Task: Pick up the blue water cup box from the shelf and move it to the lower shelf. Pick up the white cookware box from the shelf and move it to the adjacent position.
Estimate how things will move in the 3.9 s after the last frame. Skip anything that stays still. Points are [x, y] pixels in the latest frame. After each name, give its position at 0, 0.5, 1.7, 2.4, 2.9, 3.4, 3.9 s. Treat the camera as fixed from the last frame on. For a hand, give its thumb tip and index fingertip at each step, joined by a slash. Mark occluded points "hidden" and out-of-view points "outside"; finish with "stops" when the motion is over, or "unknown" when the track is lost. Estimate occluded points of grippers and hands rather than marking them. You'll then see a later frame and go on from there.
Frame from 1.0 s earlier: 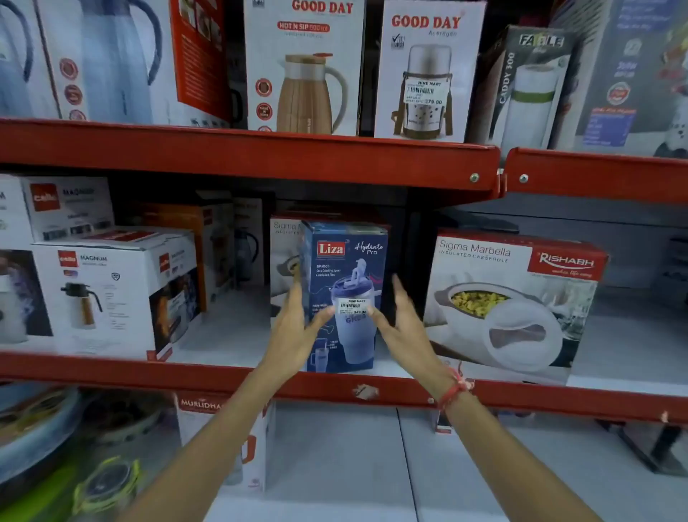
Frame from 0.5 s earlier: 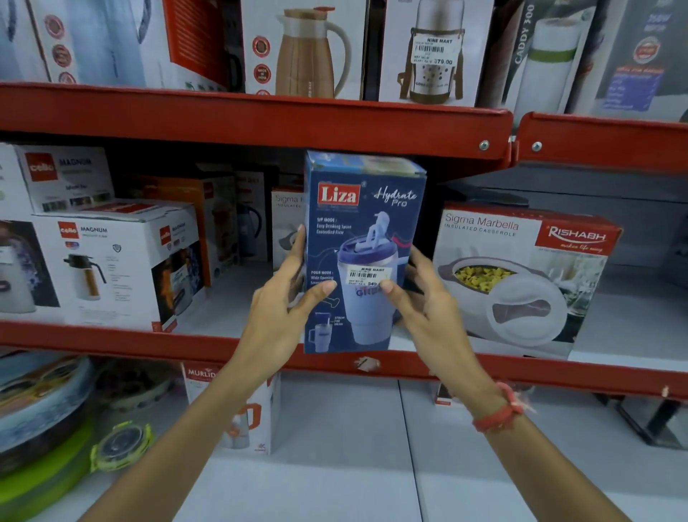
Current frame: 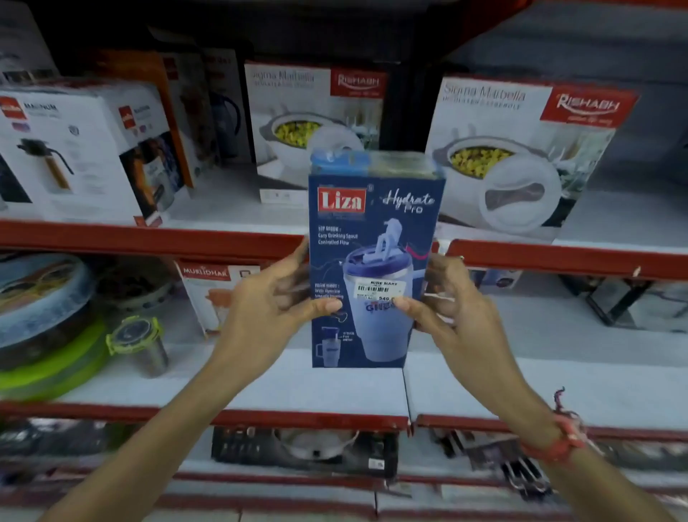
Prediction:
blue Liza water cup box: [370, 262] [370, 332] [360, 338] stops
white and red Rishabh casserole box: [521, 159] [521, 159] [521, 159] [410, 136] [361, 166] [316, 170] [308, 146]
left hand: [333, 308]/[322, 241] [346, 369]/[337, 333] [440, 185]/[390, 139] [336, 189]/[319, 135] [260, 251]/[222, 168] [228, 243]/[202, 170] [246, 184]/[227, 137]
right hand: [400, 296]/[413, 251] [389, 366]/[400, 348] [544, 173]/[603, 161] [460, 164]/[478, 134] [447, 220]/[463, 162] [401, 207]/[425, 152] [357, 167]/[381, 138]

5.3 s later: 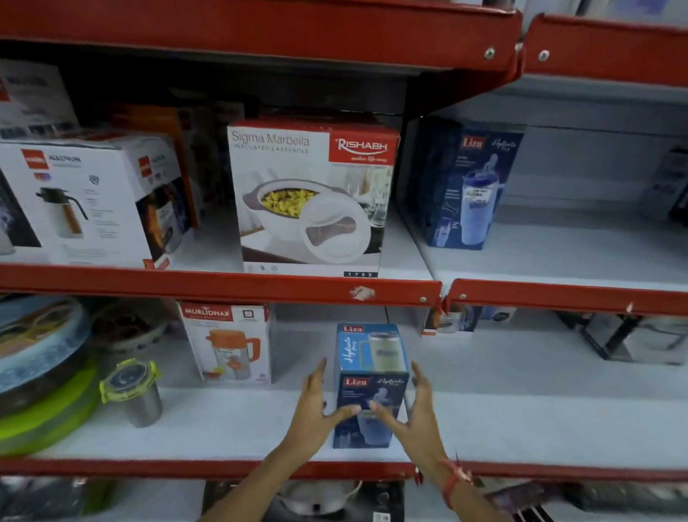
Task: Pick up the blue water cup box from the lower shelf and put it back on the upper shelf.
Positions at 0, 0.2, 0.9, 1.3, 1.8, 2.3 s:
blue Liza water cup box: [370, 387] [370, 388] [424, 344] [486, 298] [538, 189] [513, 204]
left hand: [365, 403]/[329, 358] [363, 398]/[342, 376] [368, 326]/[367, 284] [406, 273]/[405, 234] [514, 191]/[478, 150] [497, 209]/[471, 179]
right hand: [372, 401]/[403, 364] [380, 408]/[389, 381] [457, 333]/[442, 295] [518, 286]/[492, 241] [551, 186]/[546, 176] [530, 201]/[522, 195]

